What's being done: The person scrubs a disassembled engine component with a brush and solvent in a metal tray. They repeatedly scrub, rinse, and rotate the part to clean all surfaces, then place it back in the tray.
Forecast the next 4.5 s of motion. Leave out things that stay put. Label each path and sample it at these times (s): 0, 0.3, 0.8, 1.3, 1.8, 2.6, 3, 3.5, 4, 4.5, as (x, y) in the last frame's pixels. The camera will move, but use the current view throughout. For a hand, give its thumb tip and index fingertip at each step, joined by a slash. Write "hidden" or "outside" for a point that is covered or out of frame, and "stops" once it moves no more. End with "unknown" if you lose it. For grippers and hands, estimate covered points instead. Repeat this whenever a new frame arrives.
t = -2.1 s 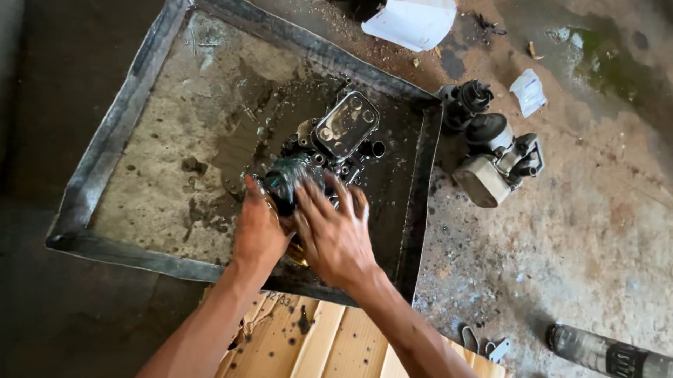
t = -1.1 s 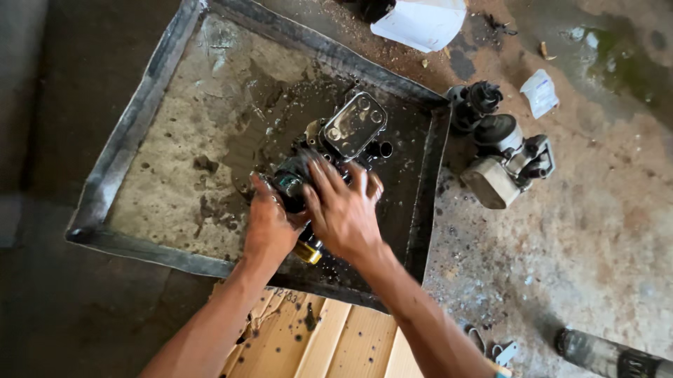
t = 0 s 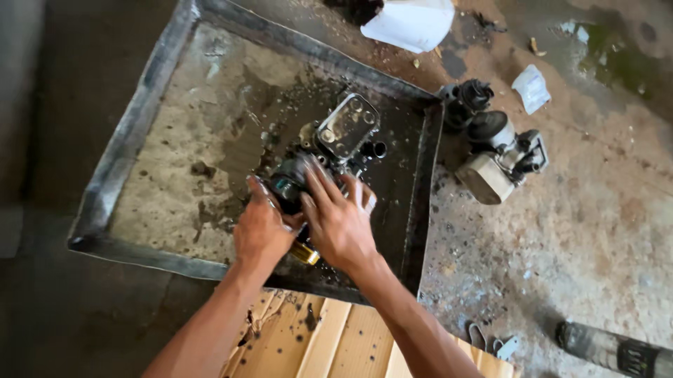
black oil filter housing with metal cooler and yellow cap: (324, 161) (325, 156) (274, 157) (346, 160) (333, 158) (330, 160) (333, 161) (330, 164) (332, 159) (335, 155)
small dark scrubbing pad: (303, 164) (318, 164) (337, 164) (393, 173) (375, 178) (341, 186) (392, 181) (372, 196) (345, 177) (394, 181)
left hand: (303, 215)/(243, 177) (310, 210)/(242, 172) (264, 206)/(208, 171) (353, 205)/(296, 181) (326, 163)/(288, 163) (324, 165)/(293, 175) (327, 166)/(296, 180) (331, 165)/(303, 172) (331, 161)/(304, 179) (330, 158)/(303, 167)
right hand: (306, 197)/(309, 165) (310, 186)/(306, 161) (331, 185)/(340, 163) (391, 199)/(393, 174) (331, 207)/(351, 171) (341, 196)/(342, 178) (394, 183)/(394, 172) (381, 202)/(378, 181) (338, 178)/(345, 174) (389, 180)/(392, 170)

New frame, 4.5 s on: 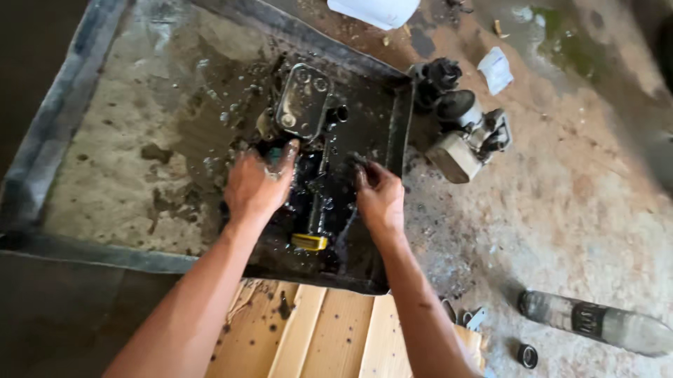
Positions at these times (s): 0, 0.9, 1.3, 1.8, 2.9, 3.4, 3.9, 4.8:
small dark scrubbing pad: (363, 172) (348, 173) (366, 179) (343, 177) (344, 155) (329, 143) (346, 167) (333, 139)
left hand: (296, 149)/(267, 157) (311, 155)/(282, 171) (302, 152)/(272, 163) (300, 154)/(266, 169) (298, 156)/(277, 110) (300, 160)/(286, 119) (301, 154)/(288, 110) (301, 158)/(288, 109)
right hand: (357, 171)/(361, 161) (342, 171)/(344, 169) (358, 184)/(361, 173) (347, 182)/(344, 171) (341, 192)/(338, 163) (326, 153)/(331, 136) (343, 175)/(342, 153) (334, 155)/(325, 132)

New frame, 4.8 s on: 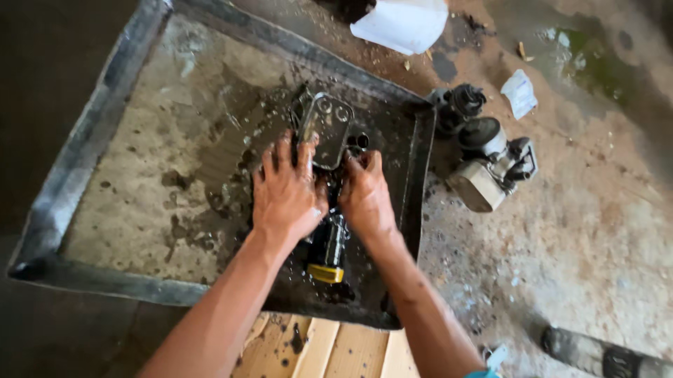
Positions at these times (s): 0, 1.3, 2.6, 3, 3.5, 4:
small dark scrubbing pad: (354, 161) hidden (363, 164) (365, 174) (359, 167) (356, 183)
right hand: (354, 177)/(346, 154) (358, 150)/(362, 120) (361, 167)/(364, 162) (362, 175)/(369, 160) (356, 184)/(357, 167) (358, 194)/(354, 180)

